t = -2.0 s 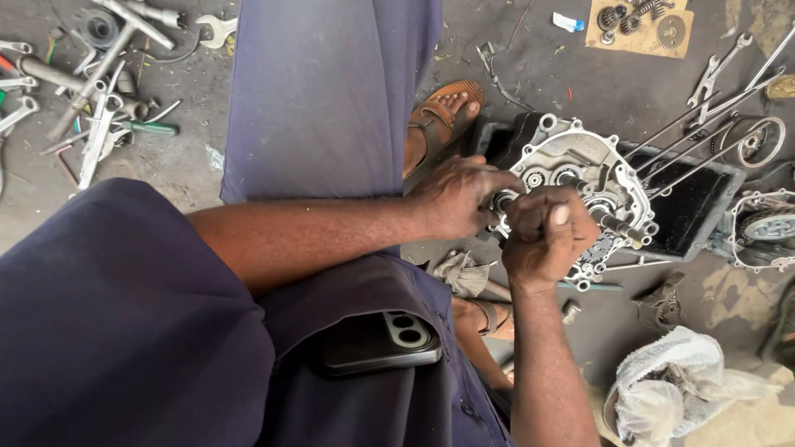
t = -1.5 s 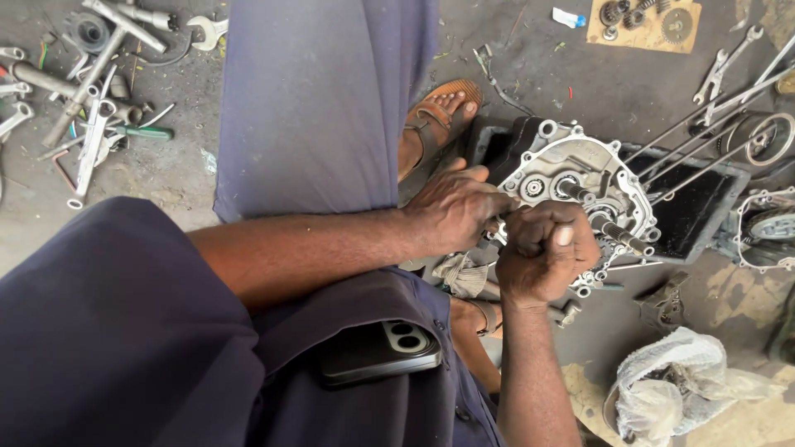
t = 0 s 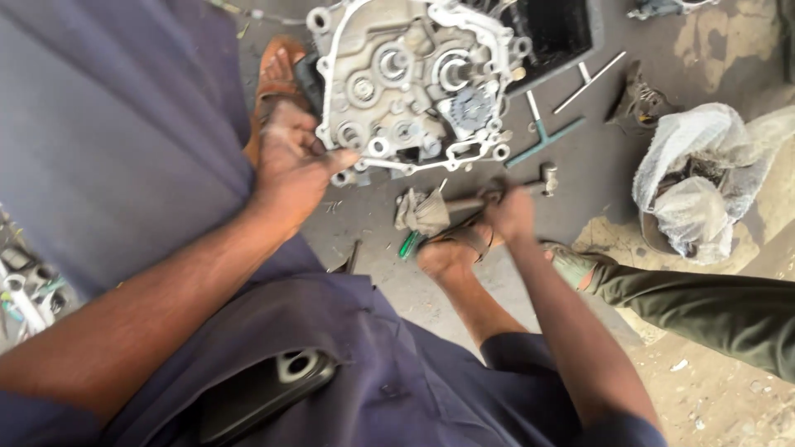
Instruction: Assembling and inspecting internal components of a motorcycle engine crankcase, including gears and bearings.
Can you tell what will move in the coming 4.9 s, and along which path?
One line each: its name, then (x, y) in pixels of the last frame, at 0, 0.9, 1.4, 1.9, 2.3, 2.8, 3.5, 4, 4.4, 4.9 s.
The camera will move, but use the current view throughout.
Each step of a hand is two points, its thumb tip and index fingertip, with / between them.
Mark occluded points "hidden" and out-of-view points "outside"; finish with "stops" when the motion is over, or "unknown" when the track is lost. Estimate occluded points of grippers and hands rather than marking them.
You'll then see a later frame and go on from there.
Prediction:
silver T-handle socket wrench: (588, 82) (588, 82) (672, 206) (563, 179) (425, 146) (424, 155) (579, 211) (537, 193) (523, 195) (523, 195)
left hand: (355, 155)/(322, 126) (306, 146)/(303, 153) (380, 153)/(351, 135) (385, 150)/(356, 134) (377, 156)/(349, 139) (378, 158)/(343, 136) (403, 94)/(429, 52) (452, 112)/(421, 93) (440, 90)/(441, 80) (437, 94)/(486, 60)
right hand: (485, 196)/(494, 180) (566, 112)/(587, 86) (661, 207)/(647, 216) unknown

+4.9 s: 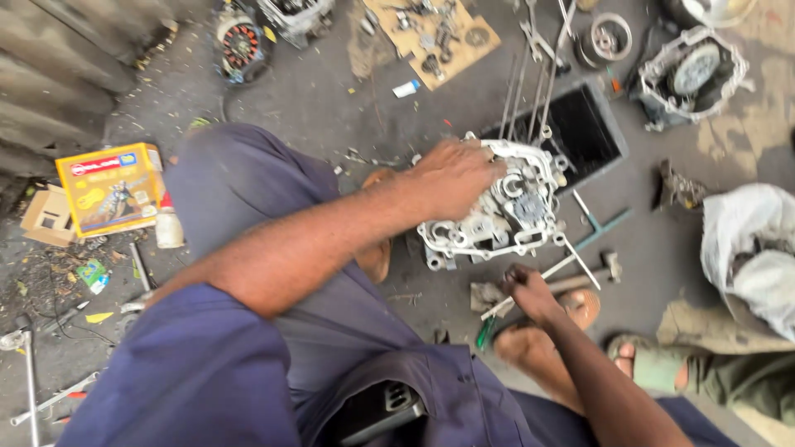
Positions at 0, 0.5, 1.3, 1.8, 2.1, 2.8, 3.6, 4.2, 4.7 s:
dirty grey rag: (489, 296) (522, 310) (503, 318) (503, 318) (503, 318) (503, 318) hidden hidden hidden
left hand: (464, 189)/(499, 160) outside (438, 1)/(541, 3) (426, 221)/(520, 256) (464, 256)/(494, 288) (476, 279)/(482, 284) (481, 284)/(488, 292) (459, 293)/(449, 308) (396, 200)/(397, 199)
right hand: (504, 285)/(505, 281) (534, 301)/(526, 277) (580, 393)/(590, 356) (465, 312)/(468, 296) (484, 303)/(487, 296) (476, 229)/(471, 226) (482, 239)/(475, 231) (467, 239)/(473, 217) (446, 259)/(452, 226)

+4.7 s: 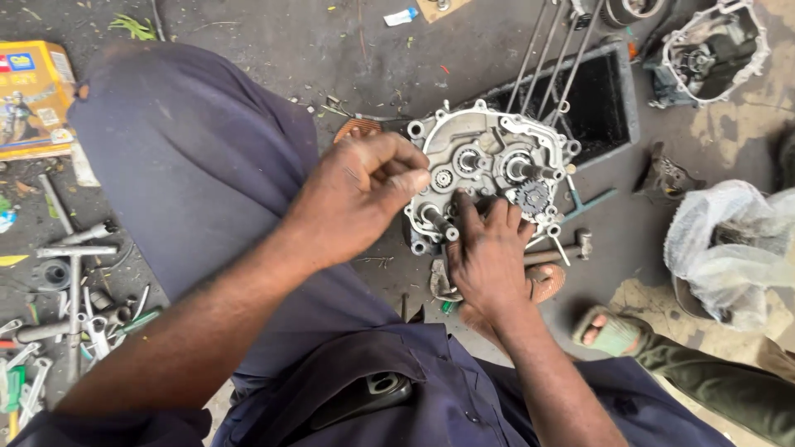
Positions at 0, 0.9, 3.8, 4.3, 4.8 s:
left hand: (426, 177)/(423, 173) (398, 104)/(388, 60) outside (429, 16)/(433, 16) outside
right hand: (453, 237)/(463, 200) (515, 250)/(477, 245) unknown

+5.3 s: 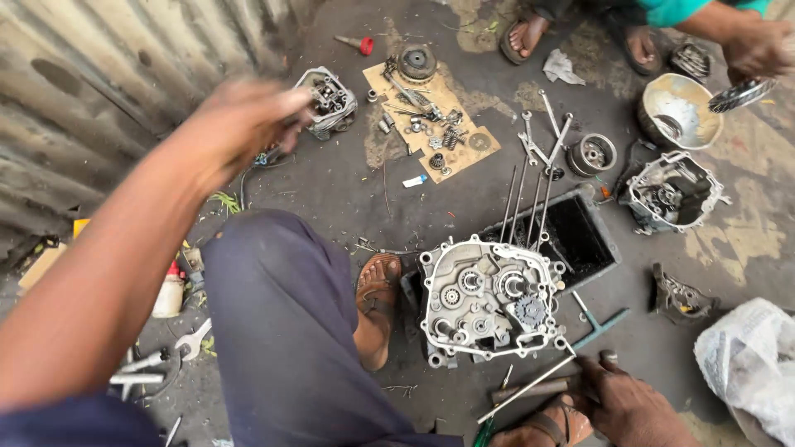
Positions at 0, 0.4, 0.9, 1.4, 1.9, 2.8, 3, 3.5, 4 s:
left hand: (305, 95)/(306, 116) (382, 375)/(398, 352) outside/(455, 413) (430, 257)/(437, 224) (407, 240)/(424, 210) (459, 396)/(465, 382) (478, 437)/(483, 422) (447, 405)/(460, 391) (467, 409)/(480, 393)
right hand: (574, 396)/(580, 364) outside outside/(478, 415) (510, 314)/(541, 335) (513, 323)/(521, 314) (488, 269)/(499, 256) (499, 272)/(504, 256) (513, 295)/(519, 278) (511, 308)/(514, 293)

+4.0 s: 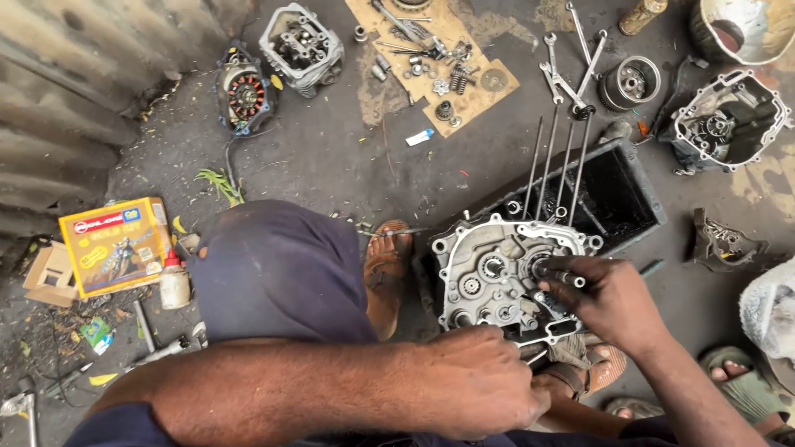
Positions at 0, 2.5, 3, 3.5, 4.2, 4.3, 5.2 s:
dirty grey rag: (569, 353) hidden hidden hidden (567, 324) (558, 325) (557, 392)
right hand: (546, 286)/(549, 267) (547, 234)/(521, 228) (538, 229)/(516, 221) (606, 222)/(602, 211) (566, 326)/(577, 308) (562, 321)/(566, 304) (594, 391)/(589, 370)

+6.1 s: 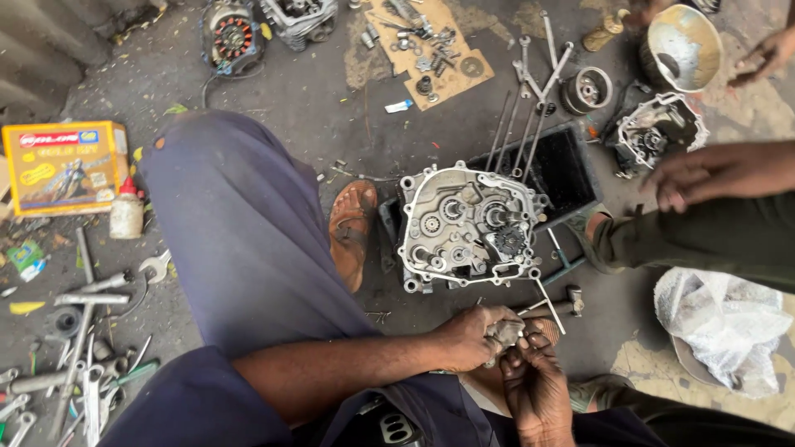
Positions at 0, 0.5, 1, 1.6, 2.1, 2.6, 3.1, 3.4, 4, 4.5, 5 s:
dirty grey rag: (503, 335) (492, 355) (492, 349) (513, 336) (496, 331) (506, 337) (516, 332) (523, 329) (506, 349) (496, 352) (510, 351)
round metal washer: (523, 343) (539, 339) (519, 326) (499, 325) hidden hidden hidden hidden hidden hidden (502, 341)
left hand: (508, 342)/(519, 329) (507, 323)/(483, 339) (514, 332)/(511, 328) (497, 335)/(495, 332) (494, 347)/(490, 311) (493, 343)/(499, 331) (512, 341)/(515, 323) (493, 354)/(513, 333) (497, 362)/(502, 343) (493, 376)/(505, 354) (508, 360)/(507, 342)
right hand: (525, 344)/(532, 339) (550, 350)/(562, 344) (518, 348)/(514, 340) (526, 341)/(525, 329) (500, 329)/(503, 327) (506, 342)/(512, 327) unknown

